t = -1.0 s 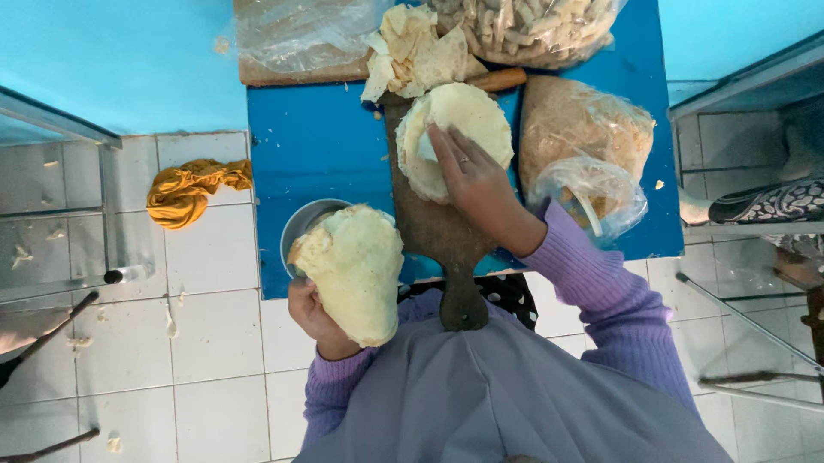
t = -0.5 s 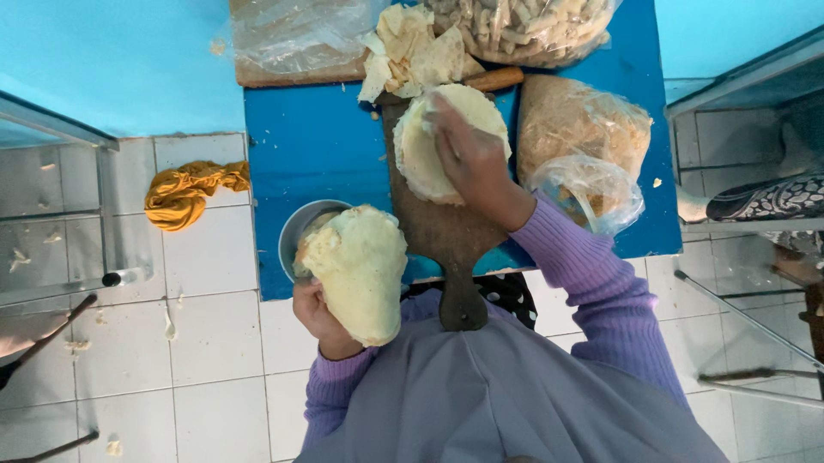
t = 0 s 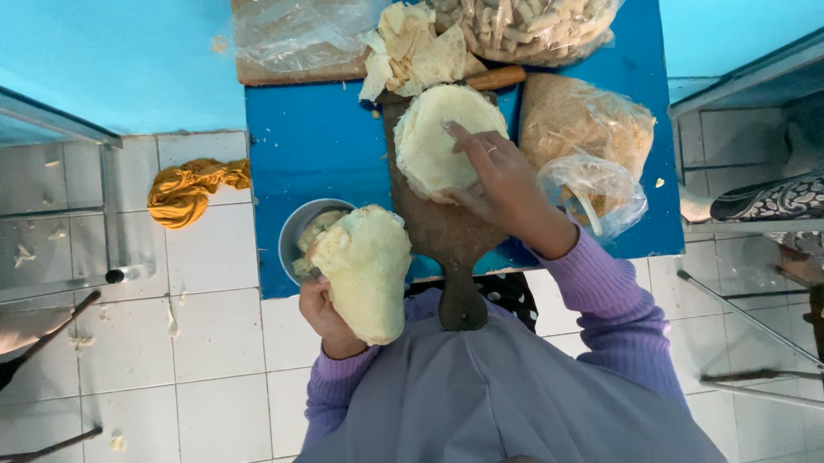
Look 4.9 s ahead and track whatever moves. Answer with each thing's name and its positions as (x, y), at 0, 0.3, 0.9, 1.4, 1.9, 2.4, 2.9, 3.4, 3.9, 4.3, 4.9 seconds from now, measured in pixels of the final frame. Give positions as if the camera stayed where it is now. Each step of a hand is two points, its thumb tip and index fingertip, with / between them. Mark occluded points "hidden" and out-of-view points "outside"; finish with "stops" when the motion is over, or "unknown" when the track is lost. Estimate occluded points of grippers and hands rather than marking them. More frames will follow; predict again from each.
bunch of thin pale round wrappers: (364, 271) (390, 260) (440, 232) (414, 253) (311, 275) (366, 266) (417, 218) (414, 261) (307, 266) (353, 268) (443, 228)
thin pale round wrapper: hidden hidden hidden (470, 225) (564, 94) (454, 138) (453, 139) (453, 139) (453, 139) hidden hidden
thin pale round wrapper: hidden hidden hidden hidden hidden hidden hidden (466, 243) (545, 75) (455, 137) (454, 138)
left hand: (323, 275)/(337, 225) (361, 259)/(377, 224) (445, 251)/(435, 218) (375, 254)/(374, 218) (271, 299)/(276, 247) (348, 280)/(344, 236) (422, 243)/(422, 231) (364, 250)/(374, 226) (266, 284)/(278, 238) (328, 273)/(339, 241) (453, 245)/(452, 243)
right hand: (453, 192)/(450, 126) (462, 196)/(458, 149) (469, 245)/(488, 207) (496, 211)/(510, 168) (549, 112)/(556, 79) (460, 191)/(438, 156) (432, 266)/(448, 198) (486, 225)/(481, 164) (539, 127)/(538, 84) (462, 178)/(445, 137) (467, 261)/(497, 201)

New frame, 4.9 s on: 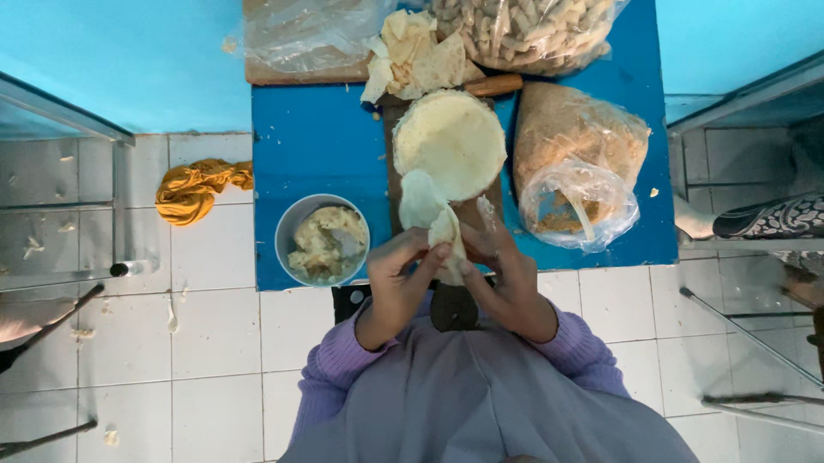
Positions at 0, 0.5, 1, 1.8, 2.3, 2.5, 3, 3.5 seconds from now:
bunch of thin pale round wrappers: (435, 229) (452, 232) (438, 243) (317, 275) (347, 273) (353, 270) (381, 274) (419, 223)
thin pale round wrapper: hidden hidden (469, 224) (552, 131) (448, 135) (447, 138) stops
left hand: (445, 246)/(444, 244) (460, 244)/(454, 240) (425, 245)/(427, 228) (284, 265)/(271, 250) (327, 260)/(316, 256) (334, 255)/(323, 251) (368, 256)/(356, 245) (393, 233)/(385, 203)
right hand: (458, 263)/(488, 204) (481, 250)/(514, 194) (484, 231)/(501, 174) (564, 126)/(594, 91) (458, 189)/(434, 150) (473, 188)/(456, 162) (497, 119)/(508, 74) (452, 216)/(465, 166)

